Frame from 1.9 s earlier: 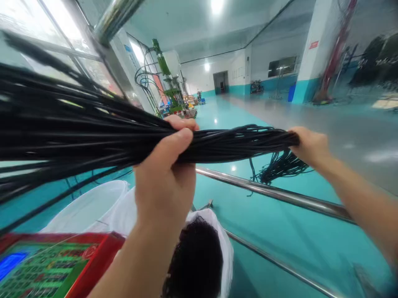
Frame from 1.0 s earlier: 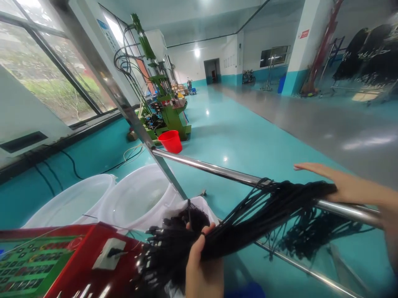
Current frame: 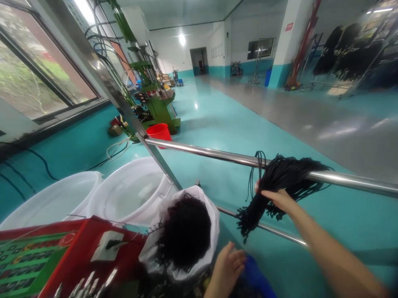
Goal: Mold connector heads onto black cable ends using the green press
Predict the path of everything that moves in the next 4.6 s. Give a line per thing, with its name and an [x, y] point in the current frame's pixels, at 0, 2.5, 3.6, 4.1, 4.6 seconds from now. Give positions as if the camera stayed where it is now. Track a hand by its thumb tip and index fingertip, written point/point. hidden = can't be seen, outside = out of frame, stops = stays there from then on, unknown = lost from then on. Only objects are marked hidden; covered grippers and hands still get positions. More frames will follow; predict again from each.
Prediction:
right hand: [261, 191]/[256, 185] outside outside unknown

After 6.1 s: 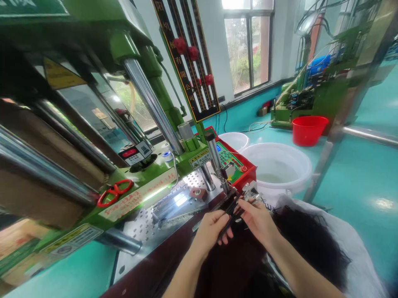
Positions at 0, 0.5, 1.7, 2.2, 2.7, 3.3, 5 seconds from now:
small bunch of black cables with metal plugs: [231, 210] [238, 210] [228, 279] [217, 277] [188, 258] [188, 259] hidden
slotted metal jig bar: [180, 217] [180, 217] [180, 217] [180, 217] [178, 215] [194, 219] [213, 220]
left hand: [230, 214]/[230, 226] [234, 218]/[232, 228] [230, 287]/[243, 293] [219, 256]/[232, 267] [191, 256]/[202, 256] [194, 250]/[199, 256] unknown
right hand: [241, 200]/[240, 201] [246, 195]/[246, 198] [210, 268]/[208, 283] [195, 269]/[182, 261] [196, 210]/[190, 208] [208, 228]/[204, 227] [223, 230]/[219, 223]

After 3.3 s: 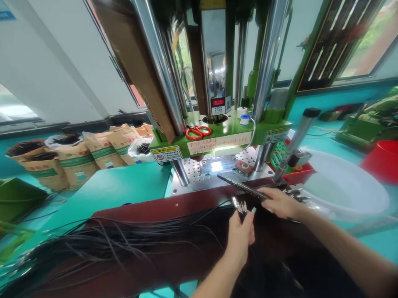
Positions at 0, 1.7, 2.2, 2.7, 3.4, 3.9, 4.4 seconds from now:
small bunch of black cables with metal plugs: [242, 214] hidden [256, 213] [253, 215] [251, 212] [250, 212] [233, 207]
slotted metal jig bar: [244, 187] [261, 197] [259, 198] [254, 201] [257, 204] stops
right hand: [261, 201]/[254, 198] [279, 210]/[269, 202] [276, 211]/[266, 203] [271, 216]/[262, 205] stops

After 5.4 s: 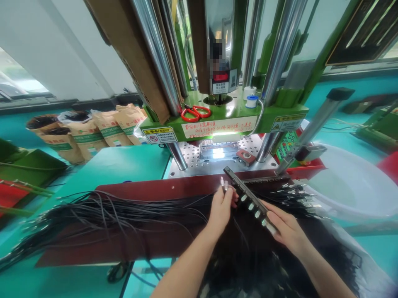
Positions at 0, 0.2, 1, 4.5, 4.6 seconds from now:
small bunch of black cables with metal plugs: [228, 195] [229, 194] [238, 204] [227, 166] [227, 165]
slotted metal jig bar: [250, 199] [254, 196] [252, 199] [225, 151] [225, 150]
left hand: [232, 188]/[234, 194] [229, 187]/[230, 194] [239, 190]/[236, 199] [212, 153]/[210, 149] [210, 154]/[209, 148]
right hand: [266, 210]/[257, 200] [269, 208]/[260, 200] [267, 209]/[259, 201] [232, 146]/[231, 145] unknown

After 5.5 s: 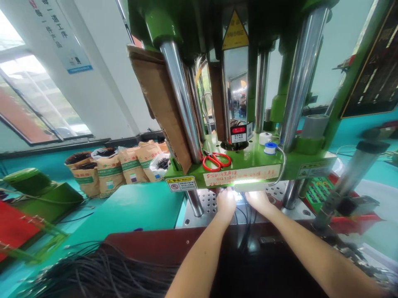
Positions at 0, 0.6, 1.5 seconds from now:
left hand: [231, 193]/[233, 192] [240, 190]/[243, 190] [240, 190]/[239, 188]
right hand: [249, 190]/[245, 189] [239, 185]/[241, 185] unknown

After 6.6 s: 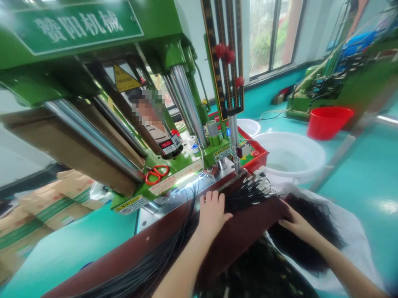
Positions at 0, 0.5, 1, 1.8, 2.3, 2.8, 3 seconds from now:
small bunch of black cables with metal plugs: hidden hidden [230, 196] [244, 184] [247, 183] [256, 181] [271, 179]
left hand: [230, 214]/[225, 197] [217, 195]/[217, 196] [220, 198]/[220, 205] [237, 189]/[239, 193] [246, 192]/[240, 196] [253, 176]/[251, 183] [268, 181]/[267, 188]
right hand: [278, 218]/[273, 201] [290, 212]/[286, 197] [251, 201]/[244, 190] [251, 178]/[243, 173] [260, 175]/[257, 166] [278, 174]/[271, 174] [277, 177]/[270, 175]

